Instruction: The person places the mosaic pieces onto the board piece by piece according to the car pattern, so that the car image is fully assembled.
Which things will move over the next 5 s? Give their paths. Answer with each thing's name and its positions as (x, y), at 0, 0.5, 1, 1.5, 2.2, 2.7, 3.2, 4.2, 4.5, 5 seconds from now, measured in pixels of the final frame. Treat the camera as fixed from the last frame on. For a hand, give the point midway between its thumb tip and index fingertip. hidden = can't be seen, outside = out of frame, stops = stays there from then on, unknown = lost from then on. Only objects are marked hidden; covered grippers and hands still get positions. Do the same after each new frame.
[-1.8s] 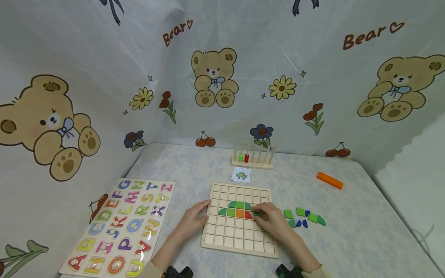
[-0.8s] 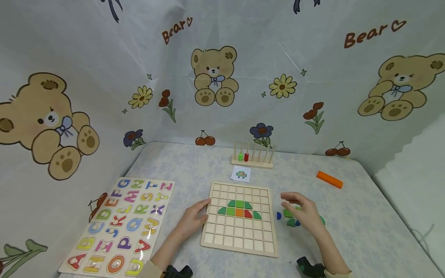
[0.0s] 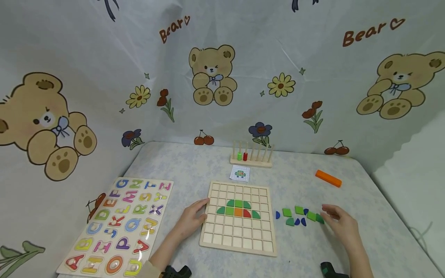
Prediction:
right hand: (326, 210) (323, 216) (321, 215) (319, 214) (321, 214) (320, 215) (318, 214) (318, 215) (318, 214) (321, 216)

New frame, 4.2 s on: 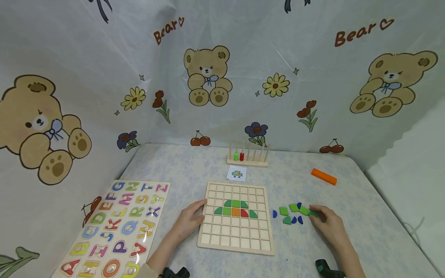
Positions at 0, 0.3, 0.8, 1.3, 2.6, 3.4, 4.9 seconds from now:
dark green quarter-circle tile: (313, 214) (312, 213) (312, 214) (313, 215) (274, 195) (226, 206) (218, 218)
right hand: (314, 212) (315, 212) (318, 214) (320, 215) (279, 196) (228, 207) (219, 219)

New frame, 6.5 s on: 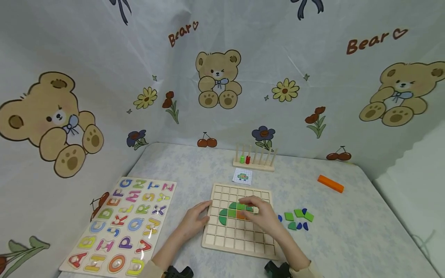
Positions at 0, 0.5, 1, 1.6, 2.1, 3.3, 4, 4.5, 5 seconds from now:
light green square tile: (309, 217) (309, 217) (309, 217) (310, 215) (309, 212) (252, 206) (234, 215) (232, 221) (231, 221)
right hand: (243, 208) (296, 204) (318, 213) (315, 217) (316, 213) (257, 208) (238, 217) (235, 222) (234, 223)

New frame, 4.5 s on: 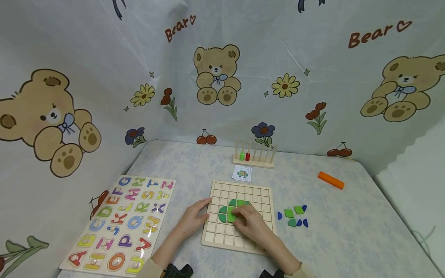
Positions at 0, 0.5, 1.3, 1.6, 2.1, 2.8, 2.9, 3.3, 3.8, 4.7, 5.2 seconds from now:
light green square tile: (299, 210) (299, 210) (299, 210) (299, 210) (299, 210) (299, 210) (299, 210) (299, 209) (299, 210) (298, 207) (294, 201)
right hand: (235, 219) (234, 221) (240, 210) (272, 197) (303, 199) (305, 208) (305, 208) (305, 209) (304, 210) (304, 206) (301, 202)

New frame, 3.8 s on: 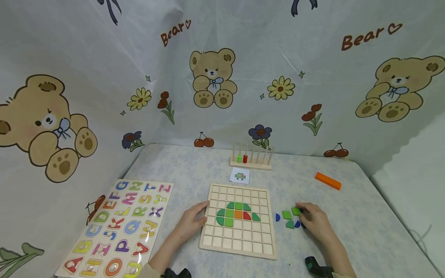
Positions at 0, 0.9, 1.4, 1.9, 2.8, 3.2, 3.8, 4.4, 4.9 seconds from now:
light green square tile: (296, 211) (296, 208) (292, 202) (279, 201) (245, 213) (239, 219) (238, 222) stops
right hand: (302, 211) (301, 207) (298, 203) (284, 202) (250, 214) (243, 219) (241, 222) stops

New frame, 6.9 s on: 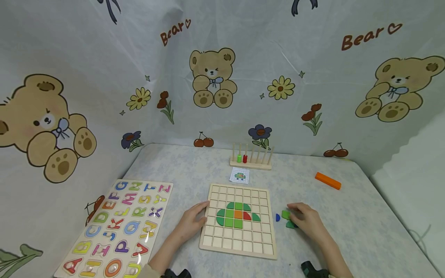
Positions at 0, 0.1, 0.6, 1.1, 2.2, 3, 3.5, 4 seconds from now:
light green square tile: (286, 214) (285, 214) (286, 212) (284, 208) (254, 217) (247, 225) stops
right hand: (292, 212) (290, 213) (289, 214) (289, 210) (257, 219) (249, 228) stops

